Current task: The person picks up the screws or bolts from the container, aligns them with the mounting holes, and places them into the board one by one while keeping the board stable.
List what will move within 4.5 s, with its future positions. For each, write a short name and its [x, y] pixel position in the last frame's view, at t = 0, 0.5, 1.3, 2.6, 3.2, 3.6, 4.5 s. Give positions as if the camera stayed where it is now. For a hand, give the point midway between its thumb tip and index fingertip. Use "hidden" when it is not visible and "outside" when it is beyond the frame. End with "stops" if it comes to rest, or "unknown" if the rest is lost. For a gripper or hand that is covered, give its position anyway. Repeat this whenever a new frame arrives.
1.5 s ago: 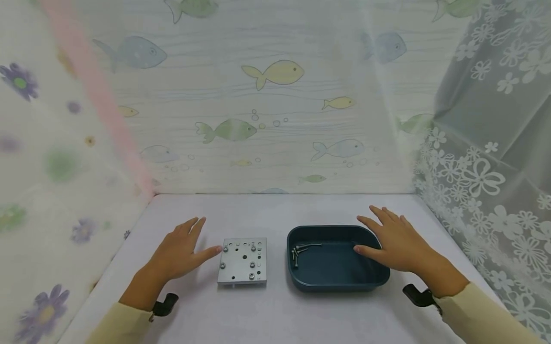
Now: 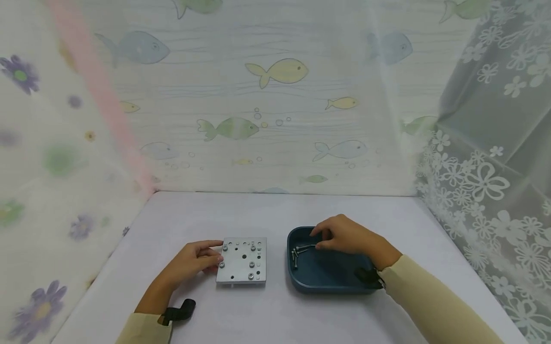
thick silver bolt: [302, 247] [302, 247] [302, 249] [303, 248] [307, 246] [304, 246] [276, 256]
right hand: [311, 242] [301, 248] [298, 252] [302, 249] [304, 241] [303, 241] [274, 252]

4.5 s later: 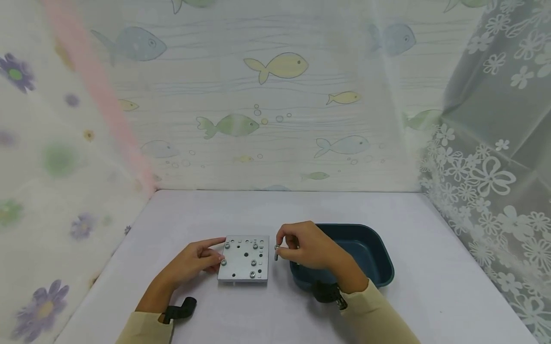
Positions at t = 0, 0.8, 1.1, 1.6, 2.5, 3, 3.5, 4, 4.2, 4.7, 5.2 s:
thick silver bolt: [276, 253] [263, 263] [260, 266] stops
right hand: [275, 249] [261, 259] [259, 261] [258, 262] [258, 264] [258, 265] [259, 267] [258, 269] [258, 267] [269, 255] [286, 247]

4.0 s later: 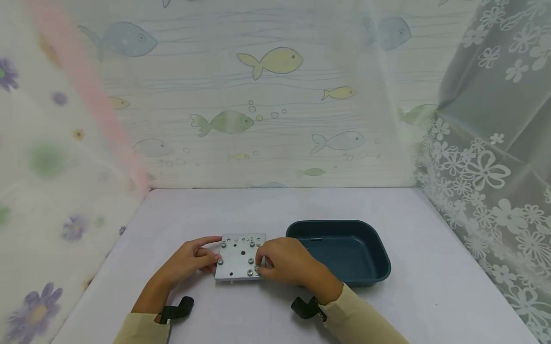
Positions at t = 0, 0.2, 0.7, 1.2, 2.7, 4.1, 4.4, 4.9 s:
thin silver screw: [316, 239] [316, 239] [316, 239] [316, 239] [316, 239] [312, 237] [312, 231] [316, 216]
right hand: [256, 267] [255, 266] [266, 253] [284, 245] [319, 239] [316, 237] [314, 231] [317, 217]

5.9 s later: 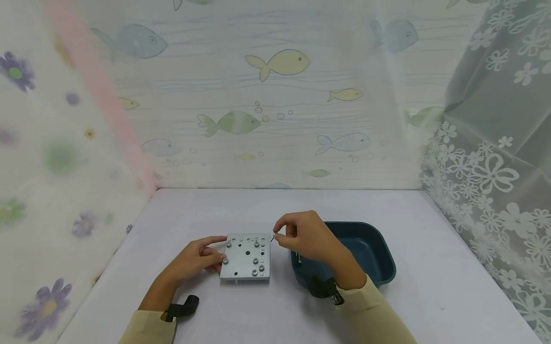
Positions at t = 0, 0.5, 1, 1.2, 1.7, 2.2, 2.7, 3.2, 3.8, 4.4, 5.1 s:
thin silver screw: [273, 238] [265, 241] [263, 247] [263, 249] stops
right hand: [274, 236] [265, 238] [262, 244] [260, 247] [262, 247] [260, 251] [260, 254] [260, 254] [260, 253] [260, 249] [284, 245]

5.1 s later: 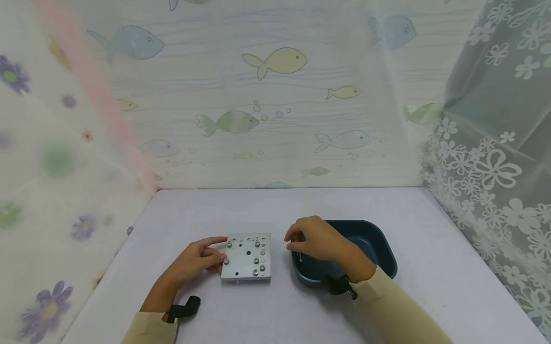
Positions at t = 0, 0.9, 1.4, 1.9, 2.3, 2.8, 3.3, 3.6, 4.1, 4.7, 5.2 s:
silver socket-head bolt: [300, 257] [300, 257] [300, 257] [302, 259] [303, 260] [304, 257] [302, 246] [299, 241] [294, 230] [275, 239] [260, 241]
right hand: [285, 245] [300, 254] [298, 258] [299, 261] [299, 262] [304, 256] [304, 245] [300, 238] [291, 231] [274, 239] [259, 241]

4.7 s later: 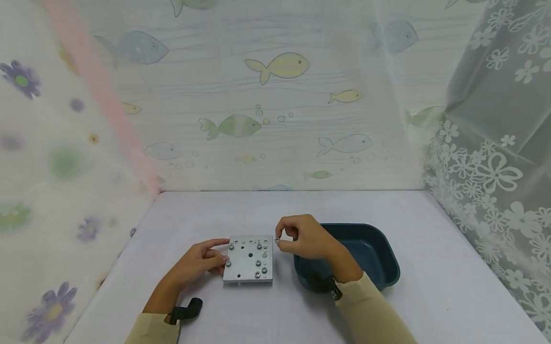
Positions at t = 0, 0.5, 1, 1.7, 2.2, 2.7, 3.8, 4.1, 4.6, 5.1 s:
silver socket-head bolt: [277, 241] [262, 243] [252, 245] [248, 250] [249, 251] stops
right hand: [276, 241] [261, 243] [251, 245] [246, 249] [247, 251] [249, 253] [250, 251] [254, 247] [268, 244] [289, 241]

